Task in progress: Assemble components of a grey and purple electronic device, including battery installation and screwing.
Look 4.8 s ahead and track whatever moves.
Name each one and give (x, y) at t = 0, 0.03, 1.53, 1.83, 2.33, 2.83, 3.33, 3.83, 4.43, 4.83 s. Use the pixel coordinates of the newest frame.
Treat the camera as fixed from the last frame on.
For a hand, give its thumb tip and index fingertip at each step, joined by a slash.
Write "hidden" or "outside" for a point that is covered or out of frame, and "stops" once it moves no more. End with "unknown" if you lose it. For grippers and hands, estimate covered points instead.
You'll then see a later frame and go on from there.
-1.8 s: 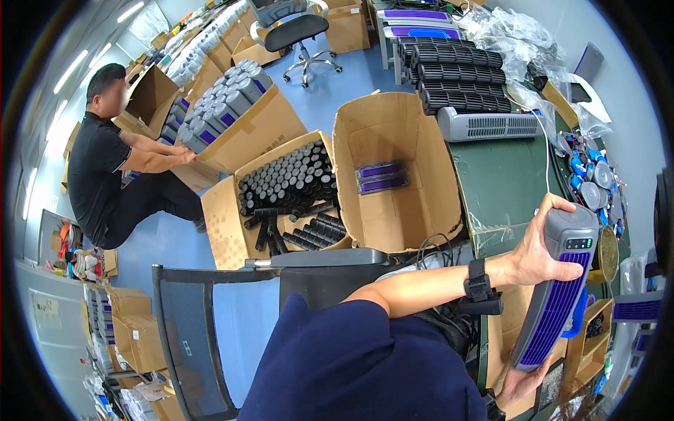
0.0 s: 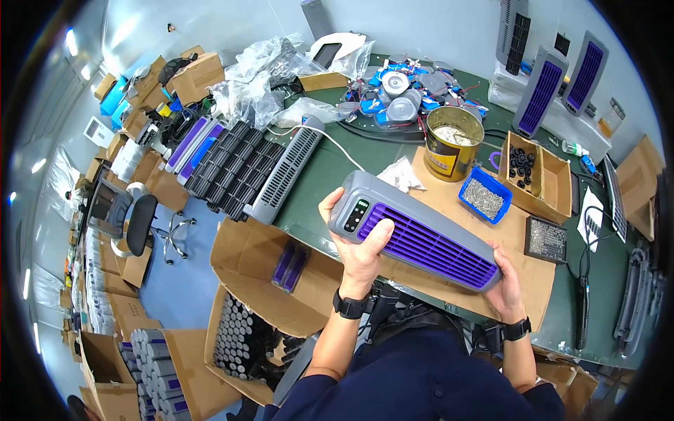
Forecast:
grey and purple tower fan: (416, 234) (416, 233) (424, 248) (469, 250) (492, 263) stops
left hand: (390, 223)/(340, 190) (390, 223)/(340, 189) (405, 268)/(376, 195) (434, 266)/(433, 220) (471, 203)/(465, 192) (468, 194)/(462, 188) (469, 194)/(467, 192) (472, 195)/(470, 192) (425, 238)/(423, 232) (432, 259)/(432, 254)
right hand: (497, 251)/(485, 243) (498, 251)/(485, 243) (474, 295)/(470, 235) (505, 293)/(514, 240) (502, 216)/(503, 205) (487, 201)/(489, 200) (487, 198)/(487, 199) (492, 202)/(487, 199) (486, 204)/(488, 201) (462, 216)/(460, 214)

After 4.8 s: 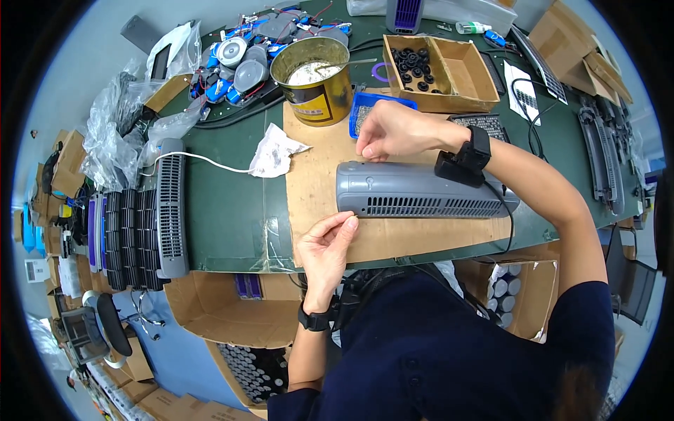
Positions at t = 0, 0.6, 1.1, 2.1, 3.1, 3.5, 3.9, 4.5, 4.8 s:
left hand: (355, 222)/(352, 215) (364, 218)/(360, 210) (331, 174)/(324, 172) (371, 127)/(363, 123) (428, 218)/(424, 218) (430, 214)/(420, 218) (379, 145)/(362, 143) (367, 126)/(361, 118) (364, 128)/(359, 121)
right hand: (365, 157)/(363, 155) (368, 162)/(360, 160) (388, 129)/(383, 121) (446, 160)/(443, 159) (452, 172)/(443, 165) (454, 175)/(441, 166) (434, 139)/(433, 136) (388, 120)/(388, 122) (387, 118)/(386, 120)

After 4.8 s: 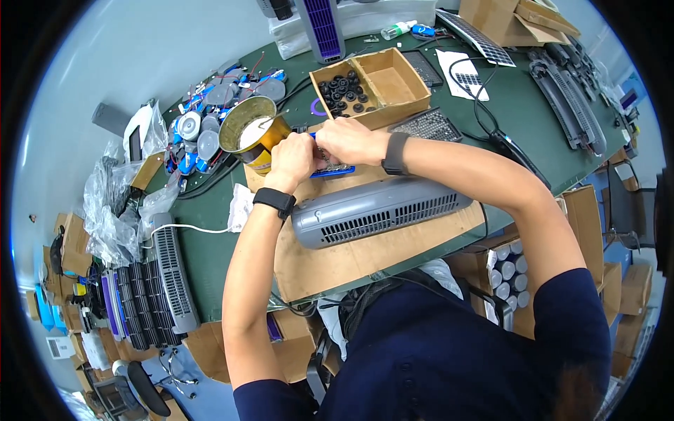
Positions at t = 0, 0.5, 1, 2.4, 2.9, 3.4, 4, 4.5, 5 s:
black corded electric screwdriver: (520, 158) (520, 158) (520, 158) (520, 158) (520, 158) (520, 158) (554, 144) (539, 175) (495, 140)
left hand: (318, 164)/(313, 159) (333, 151)/(331, 146) (435, 157)/(435, 151) (438, 163)/(442, 161) (437, 163)/(442, 159) (437, 163)/(437, 153) (408, 227)/(429, 167) (411, 215)/(432, 159) (412, 215)/(434, 160)
right hand: (332, 150)/(333, 152) (440, 165)/(441, 155) (457, 210)/(469, 212) unknown

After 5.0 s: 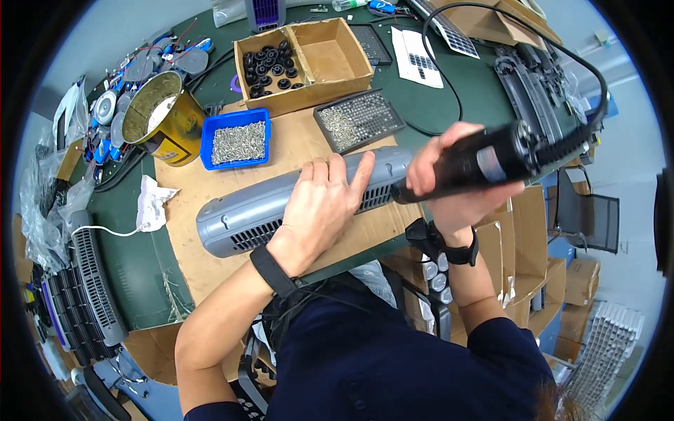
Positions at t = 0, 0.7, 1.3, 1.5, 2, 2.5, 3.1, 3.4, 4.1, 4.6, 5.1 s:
grey and purple tower fan: (307, 201) (307, 200) (305, 198) (306, 200) (301, 206) (308, 209) (304, 216) (290, 225) (286, 230) (281, 229) (308, 232)
black corded electric screwdriver: (469, 164) (501, 192) (354, 193) (355, 215) (372, 214) (239, 274) (207, 294) (457, 123) (402, 126) (397, 116) (313, 108)
left hand: (336, 212)/(367, 151) (315, 228)/(331, 153) (265, 241)/(277, 178) (267, 236)/(280, 176) (243, 242)/(234, 190) (256, 248)/(244, 200) (257, 255)/(241, 203) (225, 278)/(214, 226) (294, 255)/(304, 191) (276, 252)/(284, 190) (286, 269)/(279, 212)
right hand: (532, 191)/(440, 134) (576, 246)/(499, 140) (451, 225)/(317, 168) (453, 244)/(324, 183) (520, 267)/(326, 156) (348, 314)/(203, 215) (207, 312)/(193, 247) (589, 185)/(454, 37) (490, 122)/(376, 116) (477, 105)/(367, 99) (402, 53)/(283, 83)

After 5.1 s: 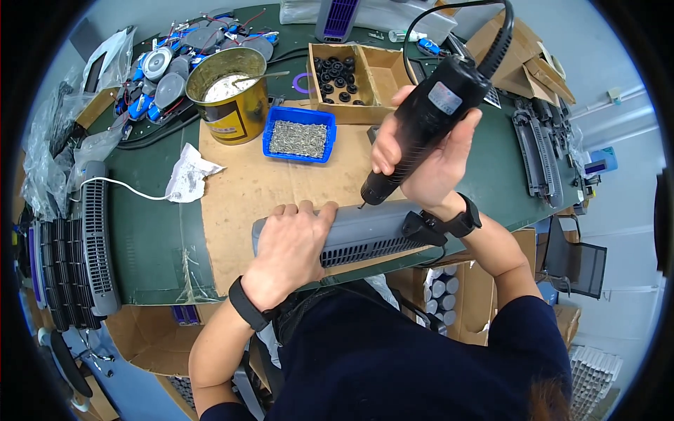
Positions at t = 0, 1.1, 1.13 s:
black corded electric screwdriver: (423, 128) (410, 139) (418, 134)
left hand: (321, 265)/(327, 210) (310, 270)/(316, 197) (306, 269)/(305, 193)
right hand: (491, 111)/(389, 100) (484, 136)/(365, 138) (502, 131)/(368, 125)

